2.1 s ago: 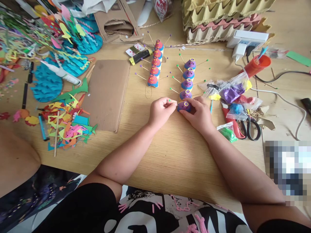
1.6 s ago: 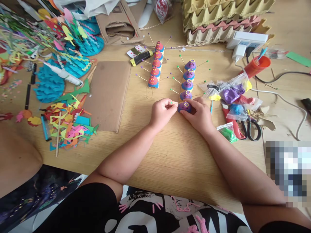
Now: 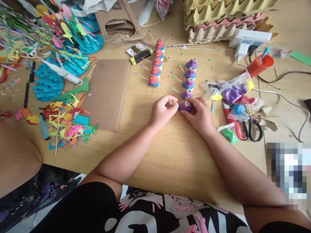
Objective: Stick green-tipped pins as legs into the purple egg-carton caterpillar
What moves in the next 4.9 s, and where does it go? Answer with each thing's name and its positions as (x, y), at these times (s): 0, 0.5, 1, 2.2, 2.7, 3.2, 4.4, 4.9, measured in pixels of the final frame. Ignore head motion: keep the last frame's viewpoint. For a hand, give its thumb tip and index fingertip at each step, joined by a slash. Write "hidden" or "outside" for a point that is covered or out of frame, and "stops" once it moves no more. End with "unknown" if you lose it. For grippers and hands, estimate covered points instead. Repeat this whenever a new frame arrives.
thin wooden pin: hidden hidden hidden hidden hidden (217, 119) (194, 120) (194, 121)
left hand: (177, 105)/(177, 102) (176, 103)/(177, 98) (172, 103)/(171, 90) (169, 96)/(166, 89) (170, 96)/(166, 90) (175, 105)/(173, 103) (189, 120)/(188, 119) (189, 119)/(188, 118)
right hand: (181, 111)/(183, 99) (181, 111)/(185, 101) (180, 111)/(191, 99) (260, 52)/(259, 60) (268, 50)/(265, 57) (225, 104)/(216, 108) (194, 123)/(193, 125) (193, 123)/(192, 124)

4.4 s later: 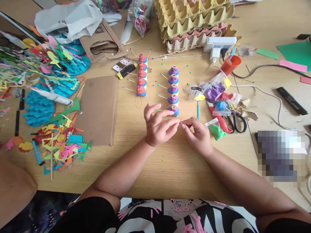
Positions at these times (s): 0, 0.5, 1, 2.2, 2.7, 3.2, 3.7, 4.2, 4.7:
small bag of green clay: (216, 130) (216, 130) (216, 130) (190, 123) (188, 125) (188, 126) (187, 128) (187, 128) (186, 123)
left hand: (177, 123)/(176, 122) (177, 121)/(176, 120) (177, 121)/(178, 120) (180, 126)/(181, 122) (182, 123)/(179, 128) (182, 126)/(180, 130) (184, 132)/(181, 135) (182, 133)/(179, 137) (180, 127)/(177, 131)
right hand: (181, 124)/(180, 127) (180, 125)/(180, 126) (181, 125)/(181, 127) (186, 127)/(196, 131) (183, 131)/(197, 133) (183, 132)/(197, 134) (182, 133)/(193, 137) (186, 132)/(187, 136) (188, 131)/(196, 134)

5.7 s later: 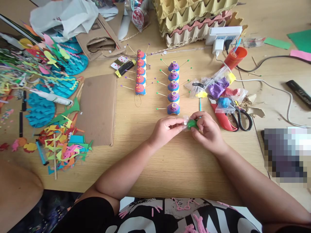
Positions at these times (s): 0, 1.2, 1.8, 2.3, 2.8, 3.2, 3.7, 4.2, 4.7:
small bag of green clay: (191, 123) (192, 120) (187, 133) (188, 131) (189, 131) (187, 131) stops
left hand: (186, 126)/(187, 124) (182, 120)/(181, 114) (187, 125)/(183, 116) (186, 125)/(183, 117) (188, 126)/(184, 126) (186, 124)/(182, 130) (183, 123)/(180, 128) (186, 124)/(184, 129) (184, 122)/(183, 126)
right hand: (192, 128)/(202, 132) (193, 125)/(203, 130) (188, 128)/(201, 130) (189, 125)/(202, 127) (190, 123)/(205, 128) (190, 123)/(205, 128) (191, 123)/(205, 127) (189, 125)/(205, 130) (192, 123)/(207, 127)

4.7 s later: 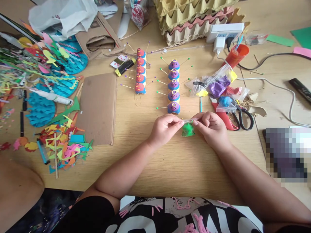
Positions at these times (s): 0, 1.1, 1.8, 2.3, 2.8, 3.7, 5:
left hand: (185, 122)/(183, 125) (186, 124)/(184, 127) (187, 127)/(190, 122) (187, 125)/(187, 124) (183, 118)/(179, 120) (183, 121)/(181, 124) (187, 122)/(184, 126)
right hand: (192, 122)/(207, 127) (189, 125)/(206, 131) (187, 127)/(204, 130) (188, 126)/(204, 130) (195, 117)/(210, 124) (192, 119)/(208, 123) unknown

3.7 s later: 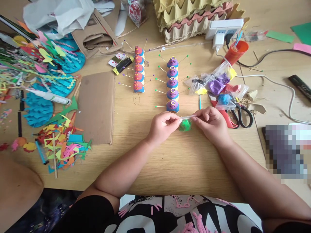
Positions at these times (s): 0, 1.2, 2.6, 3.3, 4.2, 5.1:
small bag of green clay: (185, 124) hidden (205, 98) stops

